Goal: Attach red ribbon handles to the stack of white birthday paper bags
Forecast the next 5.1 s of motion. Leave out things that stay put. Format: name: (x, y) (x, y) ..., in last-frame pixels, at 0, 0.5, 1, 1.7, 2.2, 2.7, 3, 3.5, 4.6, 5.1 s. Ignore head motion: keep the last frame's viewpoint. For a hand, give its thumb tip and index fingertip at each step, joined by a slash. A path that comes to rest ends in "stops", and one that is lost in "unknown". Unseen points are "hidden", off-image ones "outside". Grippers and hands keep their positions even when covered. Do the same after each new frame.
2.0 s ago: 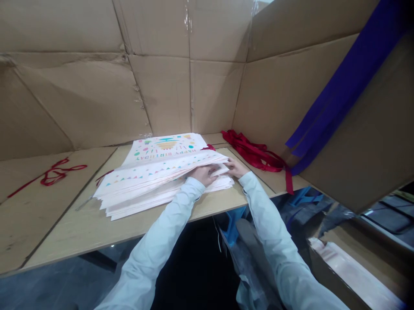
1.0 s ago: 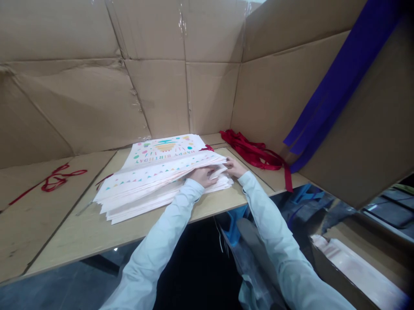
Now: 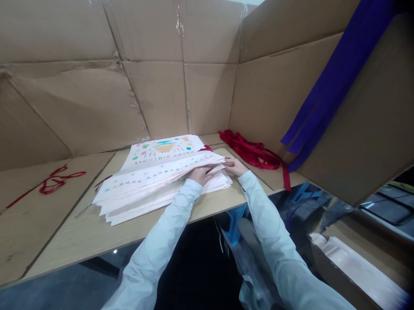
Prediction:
left hand: (215, 175)/(217, 166) (216, 176)/(218, 166) (217, 180)/(218, 164) (229, 192)/(229, 189) (222, 184)/(215, 167) (220, 185)/(220, 166) (213, 173)/(217, 167) (217, 180)/(217, 170) (212, 172)/(214, 164) (214, 179)/(216, 170)
right hand: (220, 169)/(219, 167) (220, 179)/(217, 172) (216, 172)/(216, 166) (214, 178)/(209, 165) (220, 176)/(213, 167) (217, 176)/(214, 169) (219, 173)/(216, 166) (215, 176)/(214, 168) (220, 182)/(215, 166) (218, 175)/(216, 165)

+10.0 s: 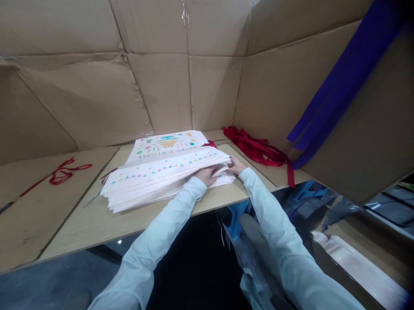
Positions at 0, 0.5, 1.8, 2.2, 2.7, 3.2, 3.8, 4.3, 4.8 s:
left hand: (218, 177)/(221, 165) (219, 172)/(222, 162) (217, 164)/(216, 165) (220, 165)/(218, 166) (220, 166)/(219, 166) (218, 166)/(218, 166) (218, 166)/(218, 167) (215, 166)/(214, 170) (218, 167)/(219, 166)

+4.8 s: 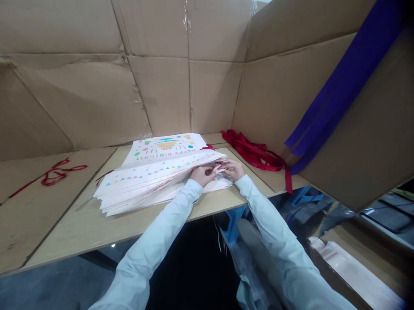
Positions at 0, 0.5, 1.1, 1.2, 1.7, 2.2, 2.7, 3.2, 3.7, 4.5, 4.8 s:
left hand: (217, 171)/(217, 170) (217, 169)/(218, 171) (217, 169)/(218, 169) (216, 170)/(217, 170) (216, 170)/(216, 173) (219, 172)/(221, 167) (218, 180)/(220, 163) (220, 187)/(227, 188) (212, 170)/(220, 162) (218, 182)/(221, 169) (217, 181)/(221, 169)
right hand: (220, 170)/(218, 169) (220, 169)/(221, 166) (219, 170)/(223, 167) (219, 170)/(224, 168) (220, 170)/(224, 170) (220, 169)/(224, 169) (221, 169)/(219, 166) (217, 162)/(218, 164) (222, 171)/(226, 168) (220, 175)/(219, 178) (221, 186)/(219, 176)

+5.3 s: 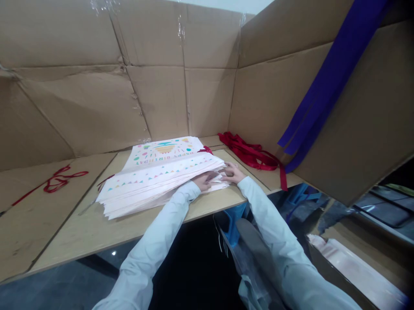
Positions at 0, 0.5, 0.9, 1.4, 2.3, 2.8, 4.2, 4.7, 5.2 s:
stack of white birthday bags: (166, 172) (166, 173) (166, 173) (166, 172) (166, 172) (166, 172) (167, 169) (167, 164) (166, 170)
right hand: (220, 181)/(218, 174) (219, 180)/(217, 173) (219, 179)/(222, 173) (216, 182)/(219, 179) (216, 182)/(219, 180) (220, 178)/(219, 171) (206, 148)/(202, 152) unknown

